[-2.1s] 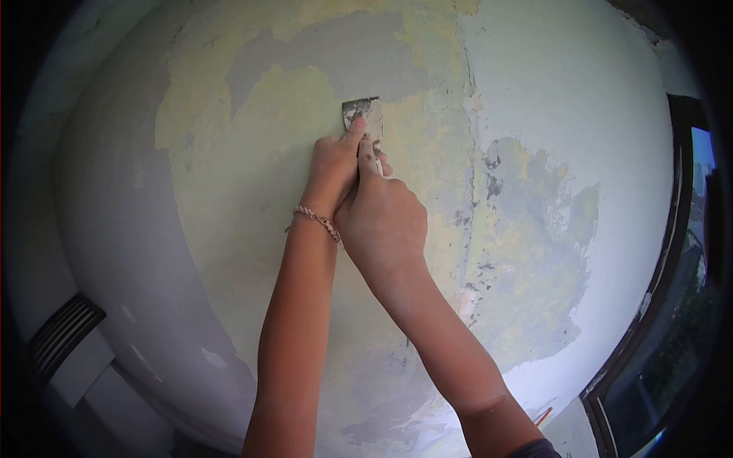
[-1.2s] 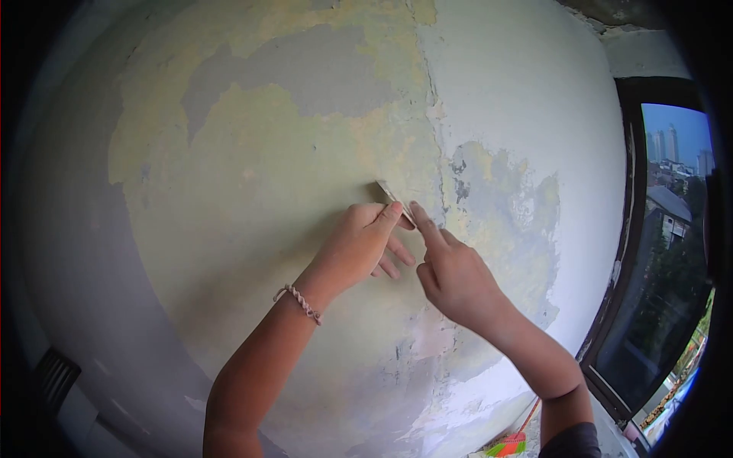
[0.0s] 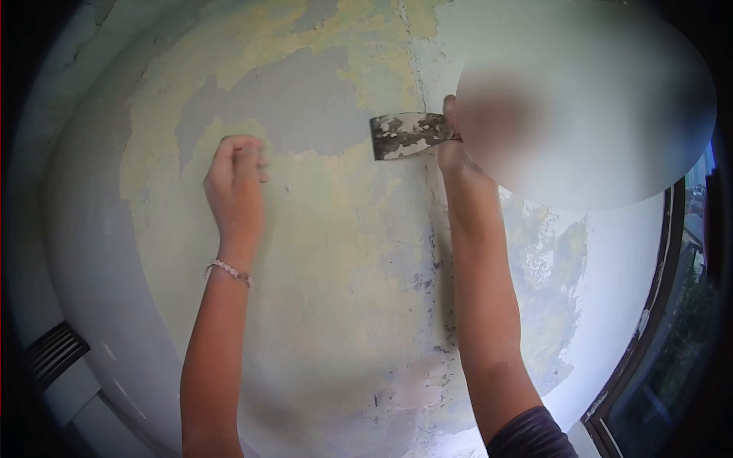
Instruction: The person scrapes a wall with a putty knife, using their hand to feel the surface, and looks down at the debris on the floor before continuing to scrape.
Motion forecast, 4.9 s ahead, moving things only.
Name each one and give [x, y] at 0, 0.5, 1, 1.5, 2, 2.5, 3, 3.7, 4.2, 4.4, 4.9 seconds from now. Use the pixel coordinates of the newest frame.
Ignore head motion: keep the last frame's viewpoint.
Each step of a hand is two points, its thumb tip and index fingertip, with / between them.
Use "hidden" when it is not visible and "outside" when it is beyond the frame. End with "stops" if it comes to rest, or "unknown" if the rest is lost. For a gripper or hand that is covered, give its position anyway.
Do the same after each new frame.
metal putty knife with dark handle: [435, 131] [411, 115] [416, 114] [442, 92] [402, 91] [422, 43] [432, 17] [383, 22] [422, 13] [307, 23] [434, 333]
left hand: [250, 144]/[260, 147] [197, 186]/[201, 185] [197, 189]/[202, 190] [196, 191]/[203, 193] [201, 192]/[207, 194] [214, 197]/[217, 198] [210, 198]/[214, 199] [143, 183]/[144, 174] [178, 192]/[180, 179] [208, 184]/[209, 170] [179, 373]/[183, 378]
right hand: [530, 78]/[502, 125] [523, 26]/[517, 81] [534, 40]/[529, 87] [518, 17]/[516, 65] [453, 5]/[457, 49] [477, 3]/[468, 25] outside outside outside/[467, 1] outside [578, 359]/[523, 400]

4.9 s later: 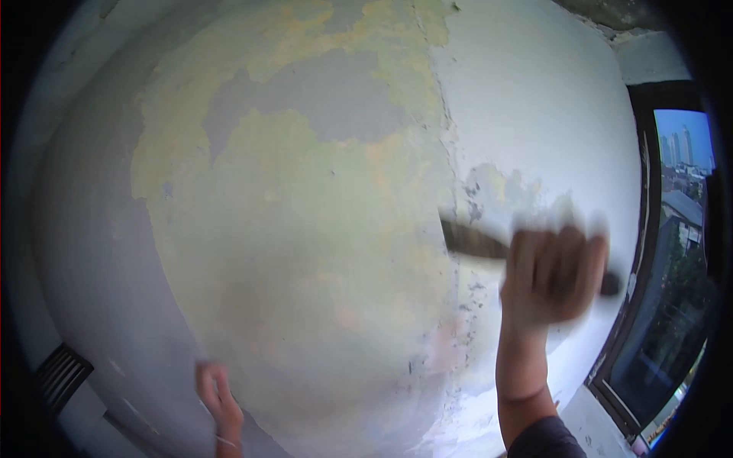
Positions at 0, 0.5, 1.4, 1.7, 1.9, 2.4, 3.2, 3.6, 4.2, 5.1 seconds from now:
metal putty knife with dark handle: [504, 251] outside outside hidden hidden outside outside outside hidden outside
left hand: [220, 371]/[222, 377] outside outside outside outside outside unknown
right hand: [591, 242]/[565, 286] outside outside unknown

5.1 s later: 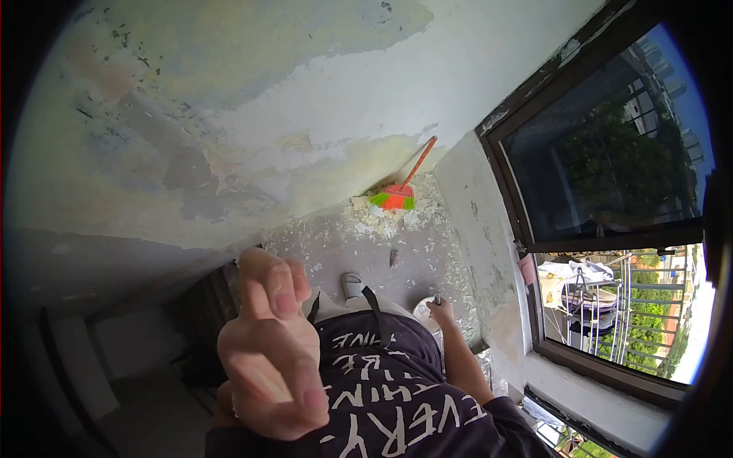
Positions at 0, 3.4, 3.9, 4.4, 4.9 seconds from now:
metal putty knife with dark handle: [436, 301] hidden hidden hidden [422, 289]

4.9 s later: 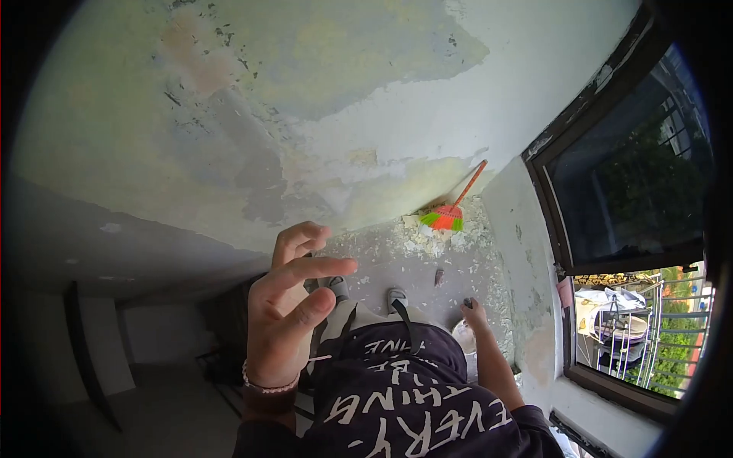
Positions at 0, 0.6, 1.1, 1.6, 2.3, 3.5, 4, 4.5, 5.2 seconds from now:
metal putty knife with dark handle: [467, 303] [435, 311] [434, 314] [430, 314] [435, 312] stops
left hand: [330, 303]/[346, 268] [191, 444]/[209, 426] [153, 443]/[150, 434] [151, 438]/[147, 431] [193, 332]/[206, 317] [151, 437]/[109, 372] [144, 426]/[92, 322] [130, 353]/[112, 288] [207, 324]/[198, 302]
right hand: [461, 307]/[468, 300] [428, 313]/[433, 313] [426, 316]/[433, 317] [422, 315]/[429, 315] [426, 314]/[432, 312] stops

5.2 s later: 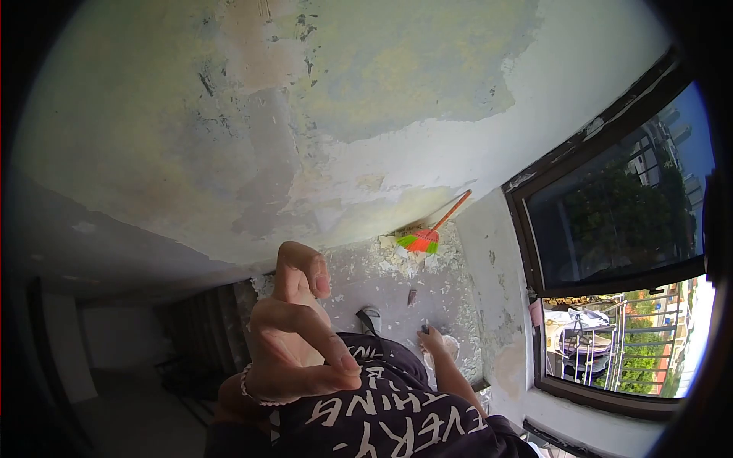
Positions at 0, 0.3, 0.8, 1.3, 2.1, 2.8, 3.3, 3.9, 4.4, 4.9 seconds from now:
left hand: [365, 398]/[317, 372] outside outside outside outside [385, 397]/[379, 368] [397, 391]/[390, 384] [350, 368]/[357, 359] [355, 360]/[340, 338] [63, 258]/[105, 234]
right hand: [417, 332]/[421, 332] [419, 336]/[423, 336] [422, 338]/[426, 341] [424, 335]/[429, 333] [422, 334]/[426, 336] [418, 334]/[422, 336] [419, 336]/[422, 338] [417, 332]/[422, 333] [414, 328]/[417, 328] [391, 267]/[396, 264]

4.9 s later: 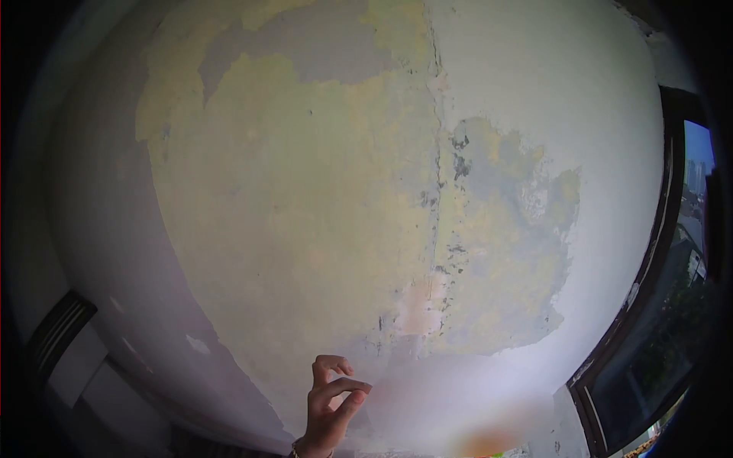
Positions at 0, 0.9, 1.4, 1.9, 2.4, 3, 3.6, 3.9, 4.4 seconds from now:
metal putty knife with dark handle: hidden [462, 236] [426, 127] [423, 91] [436, 98] [437, 111] [441, 121] [430, 102] [422, 100]
left hand: [361, 391]/[369, 390] [269, 276]/[276, 263] [311, 236]/[310, 198] [345, 215]/[316, 126] [344, 214]/[318, 125] [519, 377]/[547, 306] unknown
right hand: outside/[466, 457] [479, 280]/[499, 285] [440, 155]/[419, 113] [432, 111]/[408, 78] [471, 131]/[427, 92] [460, 142]/[428, 102] [458, 145]/[429, 109] [453, 133]/[421, 95] [448, 120]/[427, 100]

